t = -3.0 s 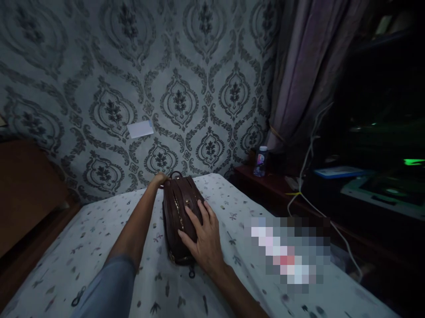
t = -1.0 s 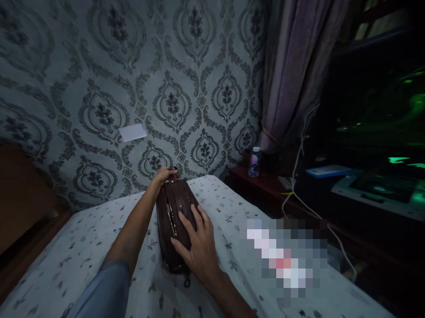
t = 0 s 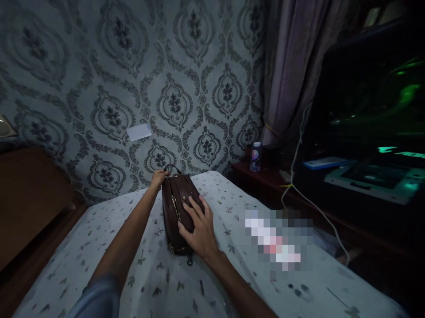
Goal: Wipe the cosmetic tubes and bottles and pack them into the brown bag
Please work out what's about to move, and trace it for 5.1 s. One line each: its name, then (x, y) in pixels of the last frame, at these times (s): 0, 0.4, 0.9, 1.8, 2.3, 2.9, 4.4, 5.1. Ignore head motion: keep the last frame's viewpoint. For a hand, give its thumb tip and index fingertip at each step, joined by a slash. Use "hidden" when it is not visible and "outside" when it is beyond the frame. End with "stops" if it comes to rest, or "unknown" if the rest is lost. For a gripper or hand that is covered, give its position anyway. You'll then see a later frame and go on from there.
left hand: (171, 170)/(169, 171) (173, 171)/(171, 172) (181, 168)/(180, 166) (177, 172)/(173, 173) (171, 171)/(169, 175) (182, 173)/(181, 175) (170, 182)/(167, 188) (182, 176)/(183, 182)
right hand: (183, 220)/(182, 205) (182, 220)/(183, 205) (181, 221)/(182, 205) (180, 221)/(183, 204) (180, 221)/(182, 204) (181, 221)/(183, 206) (182, 221)/(186, 202) (188, 213)/(188, 201)

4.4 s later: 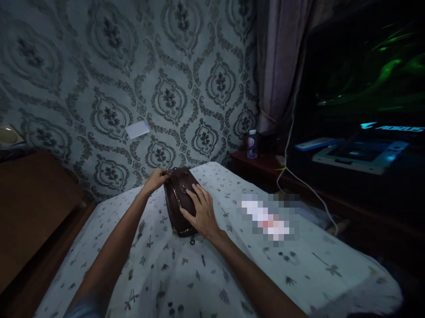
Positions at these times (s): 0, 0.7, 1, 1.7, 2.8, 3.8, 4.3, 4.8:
left hand: (170, 175)/(168, 180) (181, 167)/(182, 173) (183, 165)/(183, 170) (172, 172)/(168, 177) (188, 174)/(183, 177) (175, 184)/(171, 187) (172, 186)/(169, 191) (183, 186)/(181, 183)
right hand: (182, 206)/(186, 190) (188, 200)/(187, 189) (187, 201)/(186, 190) (182, 209)/(179, 196) (196, 207)/(196, 194) (193, 208)/(202, 188) stops

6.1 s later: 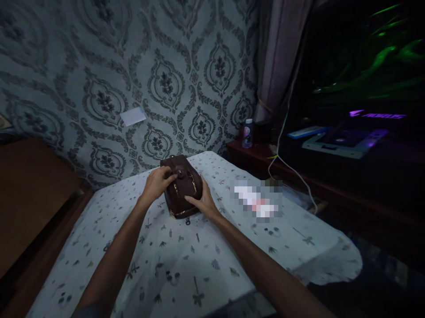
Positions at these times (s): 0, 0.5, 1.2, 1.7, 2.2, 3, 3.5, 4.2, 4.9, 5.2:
left hand: (176, 175)/(172, 179) (175, 175)/(173, 180) (173, 177)/(172, 180) (174, 177)/(173, 180) (173, 177)/(173, 180) (171, 176)/(172, 179) (171, 176)/(171, 181) (174, 177)/(173, 183) (191, 171)/(189, 174) (191, 170)/(187, 175)
right hand: (186, 196)/(200, 174) (184, 197)/(200, 174) (184, 198)/(200, 175) (184, 198)/(200, 175) (184, 198)/(200, 175) (182, 194)/(201, 174) (184, 193)/(200, 174) (183, 197)/(201, 175) (193, 188)/(199, 174) (192, 189)/(199, 174)

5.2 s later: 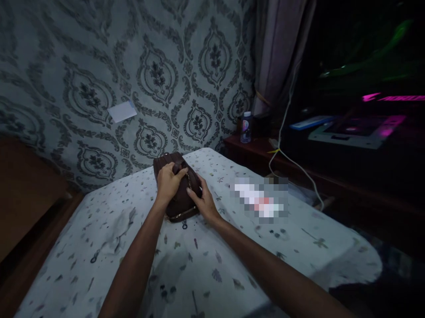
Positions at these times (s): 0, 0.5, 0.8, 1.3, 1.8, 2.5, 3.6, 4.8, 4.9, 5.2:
left hand: (186, 168)/(181, 174) (187, 173)/(185, 173) (186, 174)/(185, 174) (187, 173)/(186, 174) (189, 174)/(188, 174) (179, 178)/(185, 173) (163, 180)/(165, 186) (168, 200)/(172, 189) (168, 202)/(171, 194) (166, 212)/(172, 200)
right hand: (187, 189)/(194, 172) (185, 192)/(195, 173) (189, 189)/(193, 174) (189, 189)/(193, 174) (185, 192)/(193, 173) (184, 192)/(194, 174) (174, 196)/(197, 173) (176, 196)/(193, 171) (176, 196)/(188, 173) (179, 199)/(177, 197)

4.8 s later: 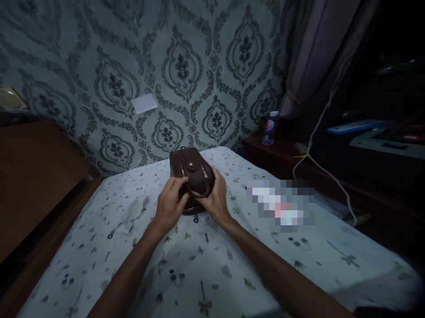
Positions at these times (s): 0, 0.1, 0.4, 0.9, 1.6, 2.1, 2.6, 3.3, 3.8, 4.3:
left hand: (184, 192)/(190, 181) (184, 194)/(188, 186) (181, 203)/(188, 192) (182, 208)/(190, 195) (181, 209)/(191, 196) (185, 212)/(192, 197) (187, 212)/(193, 197) (181, 210)/(182, 193) (181, 210)/(189, 196) (182, 210)/(189, 197)
right hand: (192, 189)/(211, 166) (192, 189)/(206, 168) (196, 192)/(193, 190) (188, 186)/(181, 185) (189, 182)/(187, 182) (188, 182)/(187, 183) (189, 183)/(188, 184) (189, 184)/(189, 186) stops

